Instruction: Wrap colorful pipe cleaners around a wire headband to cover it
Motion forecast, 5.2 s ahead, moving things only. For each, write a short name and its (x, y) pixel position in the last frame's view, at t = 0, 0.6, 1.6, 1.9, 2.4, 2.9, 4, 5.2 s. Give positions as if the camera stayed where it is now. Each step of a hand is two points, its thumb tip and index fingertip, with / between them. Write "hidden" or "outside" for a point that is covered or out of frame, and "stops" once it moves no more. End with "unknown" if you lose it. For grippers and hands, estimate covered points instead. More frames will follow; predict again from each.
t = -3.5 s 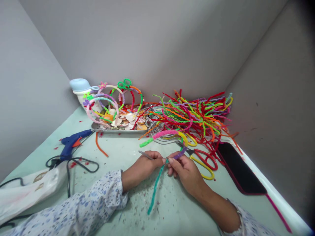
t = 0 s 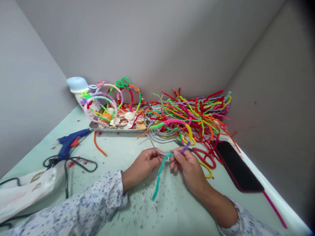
wire headband partly wrapped in green, pink, yellow and purple: (181, 122) (179, 122) (180, 126) (180, 126) (181, 125) (177, 132) (178, 134) (172, 145)
teal pipe cleaner: (159, 176) (162, 177) (166, 156) (161, 145) (162, 143) (160, 147) (160, 145) (159, 149)
left hand: (164, 160)/(165, 159) (164, 159)/(164, 156) (167, 159)/(161, 158) (168, 159)/(161, 158) (168, 157)/(161, 155) (165, 157)/(159, 158) (163, 152)/(158, 159) (161, 153)/(155, 161)
right hand: (175, 150)/(173, 154) (174, 151)/(172, 155) (172, 152)/(171, 156) (172, 153)/(170, 156) (173, 152)/(171, 155) (171, 155)/(169, 158) (171, 155)/(169, 157) (169, 162)/(166, 161)

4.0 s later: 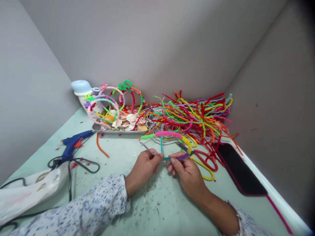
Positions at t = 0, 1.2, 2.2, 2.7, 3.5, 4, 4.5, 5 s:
wire headband partly wrapped in green, pink, yellow and purple: (179, 136) (174, 147) (185, 126) (189, 130) (194, 151) (195, 158) (200, 165) (197, 161)
teal pipe cleaner: (162, 147) (160, 151) (163, 149) (161, 147) (159, 146) (164, 152) (171, 158) (170, 159)
left hand: (165, 154)/(160, 161) (162, 155)/(157, 163) (165, 159)/(162, 157) (166, 159)/(169, 158) (166, 158)/(169, 159) (164, 157)/(170, 160) (166, 160)/(169, 162) (164, 161)/(166, 166)
right hand: (172, 158)/(170, 159) (171, 164)/(168, 163) (170, 157)/(170, 159) (173, 157)/(170, 160) (172, 158)/(171, 166) (173, 158)/(171, 163) stops

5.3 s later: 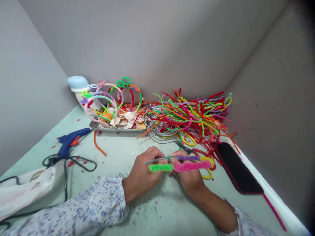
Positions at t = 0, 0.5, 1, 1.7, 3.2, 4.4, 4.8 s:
wire headband partly wrapped in green, pink, yellow and purple: (198, 166) (191, 159) (190, 164) (182, 146) (180, 126) (182, 130) (182, 129)
teal pipe cleaner: (168, 158) (163, 168) (158, 179) (162, 183) (164, 182) (167, 180) (168, 178)

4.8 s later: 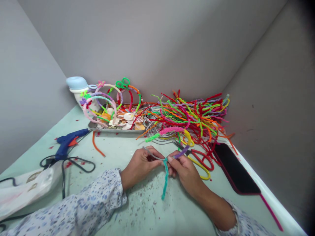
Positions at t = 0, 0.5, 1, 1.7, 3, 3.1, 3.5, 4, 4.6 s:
wire headband partly wrapped in green, pink, yellow and purple: (180, 130) (181, 133) (180, 162) (173, 142) (176, 149) (175, 149) (178, 150) (183, 147) (184, 150)
teal pipe cleaner: (166, 178) (168, 159) (161, 145) (159, 152) (155, 145) (154, 146) (158, 144) (159, 144) (165, 159)
left hand: (164, 162)/(165, 162) (166, 162)/(163, 160) (164, 161)/(161, 162) (162, 158)/(158, 166) (160, 154)/(157, 168) (160, 155)/(158, 167) (160, 154)/(156, 167) (164, 160)/(165, 158) (162, 159)/(163, 158)
right hand: (168, 156)/(168, 163) (168, 156)/(168, 162) (167, 161)/(166, 165) (167, 160)/(166, 165) (167, 160)/(166, 165) (166, 161)/(165, 165) (167, 158)/(167, 165) (168, 157)/(168, 165) (169, 157)/(170, 172)

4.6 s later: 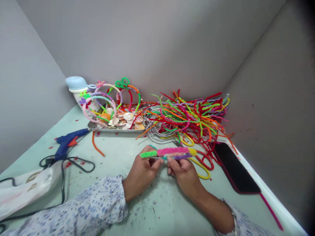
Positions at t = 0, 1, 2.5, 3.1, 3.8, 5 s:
wire headband partly wrapped in green, pink, yellow and purple: (184, 150) (187, 157) (177, 145) (176, 148) (174, 142) (174, 136)
teal pipe cleaner: (165, 159) (167, 163) (157, 177) (157, 175) (159, 175) (162, 182)
left hand: (162, 158)/(163, 158) (162, 158)/(166, 161) (164, 158)/(161, 166) (161, 155)/(158, 168) (163, 156)/(159, 167) (166, 162)/(163, 169)
right hand: (168, 157)/(170, 172) (171, 158)/(170, 168) (168, 157)/(167, 164) (168, 158)/(167, 164) (168, 157)/(168, 161) (168, 157)/(167, 166)

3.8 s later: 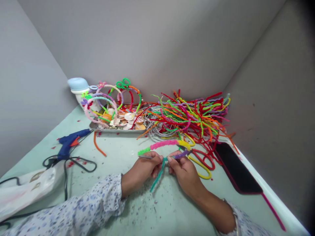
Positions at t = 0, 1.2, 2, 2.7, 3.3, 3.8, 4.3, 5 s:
wire headband partly wrapped in green, pink, yellow and purple: (175, 142) (175, 136) (180, 152) (178, 145) (174, 157) (175, 155) (181, 160) (178, 152)
teal pipe cleaner: (159, 175) (163, 182) (163, 179) (158, 174) (156, 175) (156, 175) (159, 175) (160, 175)
left hand: (164, 156)/(160, 167) (166, 162)/(164, 169) (169, 160)/(165, 173) (166, 159)/(161, 170) stops
right hand: (169, 157)/(169, 161) (169, 157)/(168, 165) (169, 156)/(169, 171) (168, 158)/(167, 165) (170, 161)/(168, 169) (168, 159)/(170, 173) (169, 160)/(169, 167) (168, 158)/(168, 168)

